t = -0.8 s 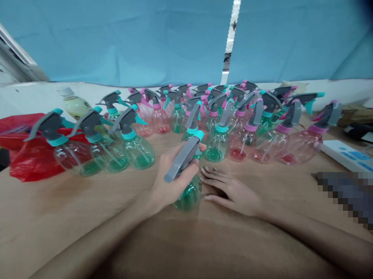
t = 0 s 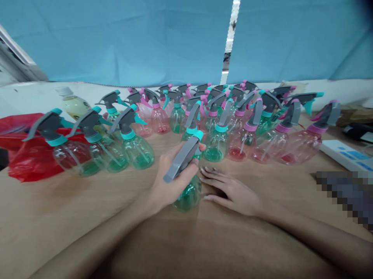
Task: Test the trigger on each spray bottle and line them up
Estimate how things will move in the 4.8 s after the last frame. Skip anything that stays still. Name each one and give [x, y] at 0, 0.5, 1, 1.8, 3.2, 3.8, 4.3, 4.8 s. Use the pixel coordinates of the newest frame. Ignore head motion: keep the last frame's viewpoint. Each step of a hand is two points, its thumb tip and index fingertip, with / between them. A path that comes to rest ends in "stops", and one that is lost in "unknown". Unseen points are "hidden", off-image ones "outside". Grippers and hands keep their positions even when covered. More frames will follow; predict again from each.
left hand: [194, 163]/[204, 150] [196, 161]/[204, 150] [193, 161]/[201, 158] [195, 160]/[203, 149] [196, 159]/[202, 147] [194, 162]/[203, 151] [193, 163]/[198, 163] [195, 155]/[199, 145]

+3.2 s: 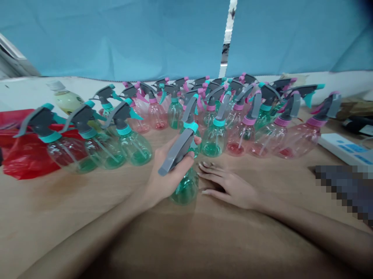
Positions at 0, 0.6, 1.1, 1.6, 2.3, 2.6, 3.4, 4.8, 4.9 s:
left hand: [192, 153]/[199, 141] [191, 156]/[199, 145] [189, 157]/[195, 158] [191, 150]/[196, 140] [192, 151]/[197, 142] [192, 150]/[197, 141] [191, 151]/[196, 142] [186, 152]/[192, 140] [188, 153]/[191, 141]
right hand: [206, 195]/[197, 172] [206, 195]/[197, 172] [206, 195]/[197, 173] [207, 194]/[197, 173] [206, 195]/[197, 173] [206, 194]/[197, 173] [206, 195]/[196, 173] [200, 203]/[196, 167] [187, 207]/[188, 163]

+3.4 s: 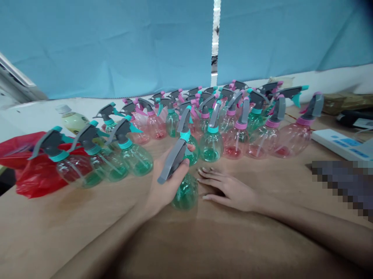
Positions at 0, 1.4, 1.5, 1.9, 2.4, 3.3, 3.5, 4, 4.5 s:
green spray bottle with grey and teal trigger: [183, 178] [181, 180] [179, 181] [166, 180] [159, 157] [159, 146] stops
green spray bottle with grey and teal trigger: [184, 130] [184, 130] [184, 130] [184, 130] [184, 130] [184, 130] [184, 130] [184, 144] [188, 161]
left hand: [188, 160]/[192, 150] [184, 161]/[188, 149] [185, 162]/[187, 150] [175, 174]/[155, 143] [136, 191]/[127, 174] [141, 193]/[134, 179] [142, 194]/[138, 179] [145, 192]/[144, 181] [184, 168]/[174, 150]
right hand: [207, 200]/[197, 179] [201, 208]/[196, 173] [189, 214]/[187, 170] [161, 204]/[167, 171] [155, 170]/[163, 149] [164, 161]/[170, 148] [180, 155]/[187, 141] [175, 147]/[190, 127] [183, 167]/[193, 151]

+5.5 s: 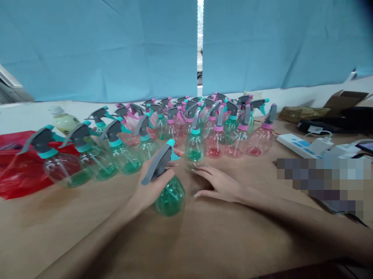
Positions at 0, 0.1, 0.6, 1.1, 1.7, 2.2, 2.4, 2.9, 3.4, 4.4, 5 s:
green spray bottle with grey and teal trigger: [167, 184] [166, 182] [169, 174] stops
left hand: [175, 167]/[180, 151] [174, 165]/[180, 151] [175, 161]/[181, 145] [175, 163]/[181, 150] [172, 165]/[182, 156] [176, 164]/[184, 149] [177, 163]/[184, 148] [174, 164]/[183, 150] [174, 163]/[182, 151] [172, 163]/[178, 161] [173, 164]/[180, 149]
right hand: [197, 199]/[191, 171] [199, 197]/[194, 172] [194, 195]/[189, 171] [195, 193]/[189, 171] stops

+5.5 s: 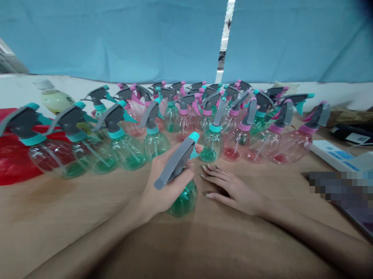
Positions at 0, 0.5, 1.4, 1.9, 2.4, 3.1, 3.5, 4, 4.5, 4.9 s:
left hand: [190, 169]/[200, 149] [190, 170]/[200, 151] [188, 169]/[198, 163] [187, 171]/[199, 157] [189, 169]/[200, 148] [189, 169]/[200, 149] [189, 168]/[199, 148] [187, 168]/[198, 156] [188, 169]/[196, 164] [188, 170]/[200, 151]

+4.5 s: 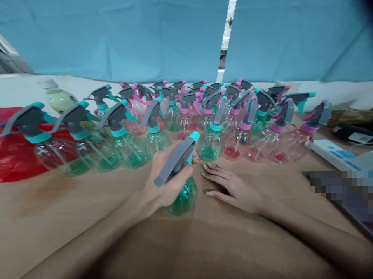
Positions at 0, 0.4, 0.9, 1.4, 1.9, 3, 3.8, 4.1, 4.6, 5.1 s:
green spray bottle with grey and teal trigger: [181, 182] [181, 182] [181, 182] [181, 182] [181, 182] [182, 183] [188, 180] [187, 163] [183, 145] [184, 137]
left hand: [189, 167]/[196, 162] [189, 168]/[200, 149] [189, 166]/[200, 148] [190, 167]/[200, 149] [190, 165]/[201, 150] [193, 159]/[196, 151] [206, 162]/[196, 136] [177, 177]/[170, 155] [175, 203]/[178, 188] [177, 205]/[182, 191]

